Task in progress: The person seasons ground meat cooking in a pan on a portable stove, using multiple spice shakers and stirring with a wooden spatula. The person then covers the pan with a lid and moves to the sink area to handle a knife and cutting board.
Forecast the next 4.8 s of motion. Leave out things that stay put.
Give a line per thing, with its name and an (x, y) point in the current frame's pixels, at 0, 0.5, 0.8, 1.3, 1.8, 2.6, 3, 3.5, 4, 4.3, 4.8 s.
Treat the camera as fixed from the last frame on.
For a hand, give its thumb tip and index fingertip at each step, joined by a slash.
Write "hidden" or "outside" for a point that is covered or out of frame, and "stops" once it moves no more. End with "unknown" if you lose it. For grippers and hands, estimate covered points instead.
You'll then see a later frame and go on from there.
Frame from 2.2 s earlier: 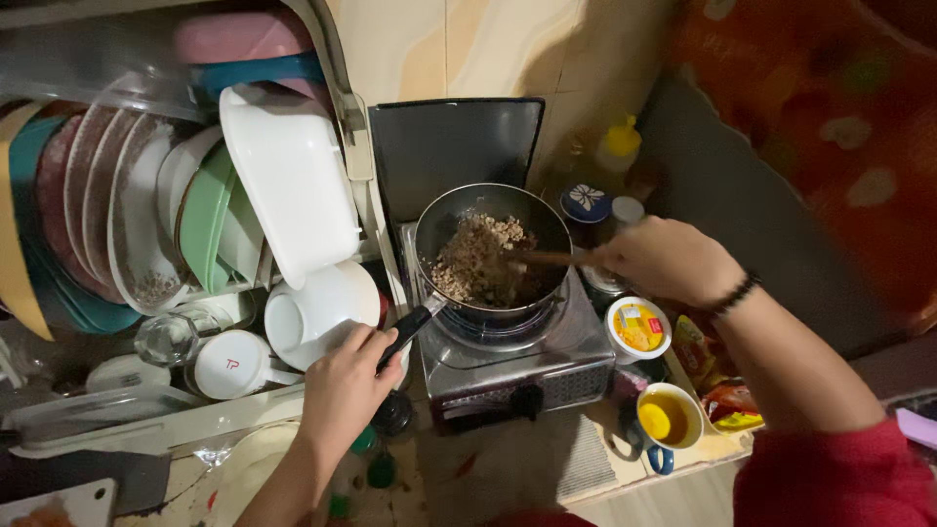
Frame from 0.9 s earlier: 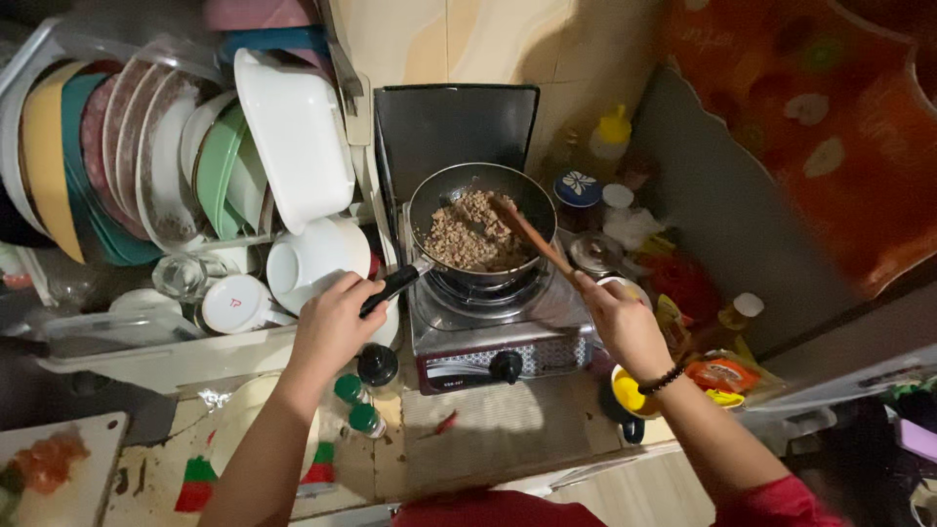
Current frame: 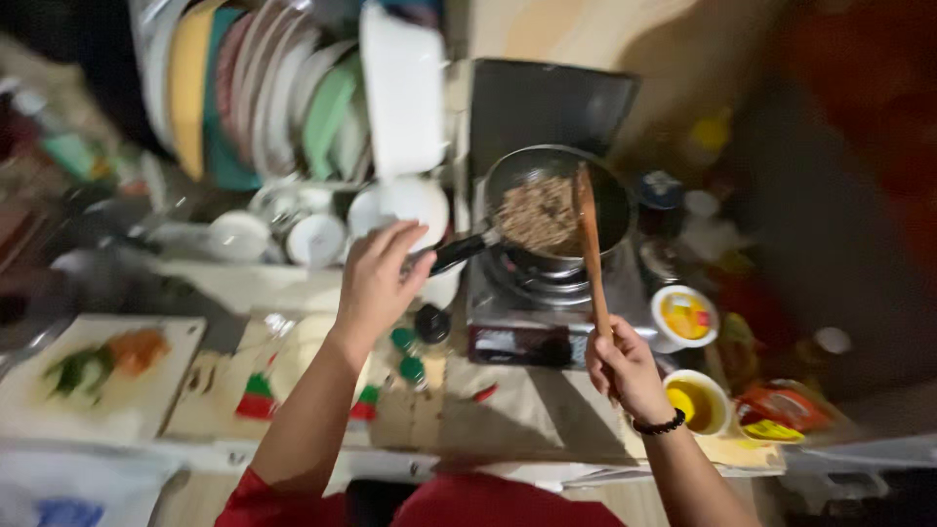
wooden spoon: (593, 263) (421, 346) (362, 357) (290, 375) (298, 378) stops
metal lid with black knob: hidden outside outside outside outside outside outside outside outside (3, 338) (261, 409)
left hand: (427, 258)/(420, 229) (190, 369)/(189, 353) (200, 422)/(206, 410) (144, 460)/(149, 445) (172, 371)/(171, 364) (158, 351)/(157, 344) (100, 421)/(101, 411) outside outside outside (161, 394)/(172, 361)
right hand: (599, 339)/(588, 324) (416, 401)/(413, 368) (334, 407)/(334, 382) (250, 397)/(234, 374) (234, 297)/(241, 292) (124, 191)/(116, 193) (143, 361)/(158, 353) outside outside outside (225, 421)/(239, 366)

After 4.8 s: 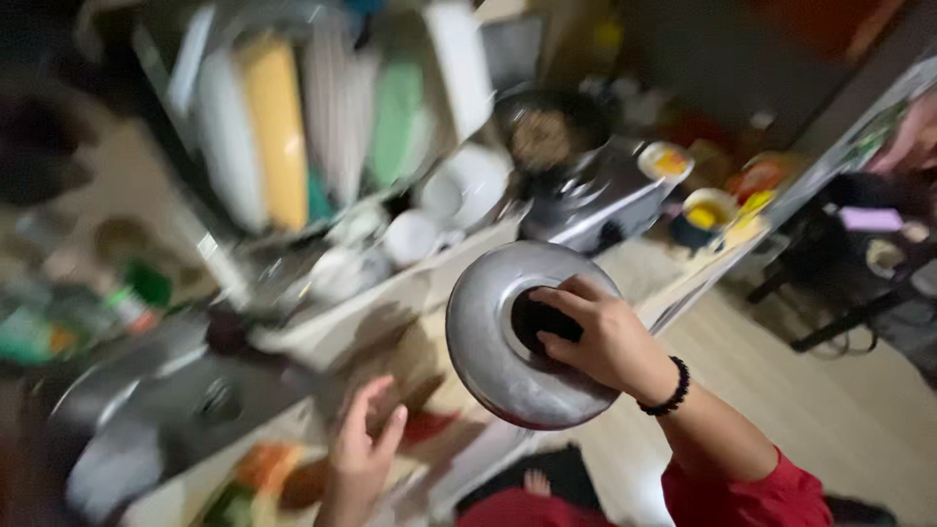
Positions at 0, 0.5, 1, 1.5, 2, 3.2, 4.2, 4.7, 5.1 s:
metal lid with black knob: (536, 332) (588, 64) (560, 111) (562, 102) (562, 102) hidden hidden hidden hidden
red chili pepper: (588, 277) (588, 277) (588, 277) (588, 277) hidden outside outside outside outside
left hand: (402, 409)/(387, 380) (536, 283)/(524, 263) (533, 271)/(521, 255) (593, 296)/(590, 287) (597, 289)/(596, 282) outside outside outside outside
right hand: (545, 337)/(531, 289) (590, 66)/(590, 36) (569, 104)/(567, 76) (662, 245)/(673, 252) (651, 286)/(661, 293) outside (117, 509)/(128, 499) outside outside

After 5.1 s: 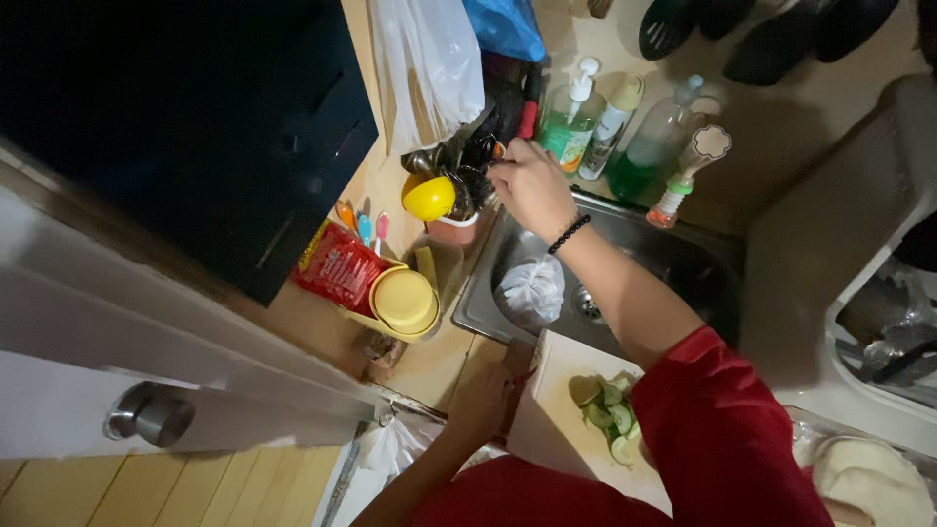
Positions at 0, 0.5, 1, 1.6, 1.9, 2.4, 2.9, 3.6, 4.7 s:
black-handled cleaver knife: hidden hidden hidden hidden hidden hidden hidden (931, 346) (561, 372)
left hand: (509, 384)/(505, 379) (501, 385)/(500, 376) (513, 382)/(509, 378) (510, 379)/(502, 374) (514, 375)/(507, 368) (519, 377)/(514, 363) (518, 376)/(512, 372) (509, 378)/(505, 373) (503, 403)/(515, 382)
right hand: (497, 186)/(493, 180) (516, 174)/(517, 169) (456, 224)/(469, 175) (554, 160)/(555, 151) (548, 159)/(555, 157) (595, 282)/(596, 267) (826, 325)/(840, 329) outside (581, 431)/(594, 420)

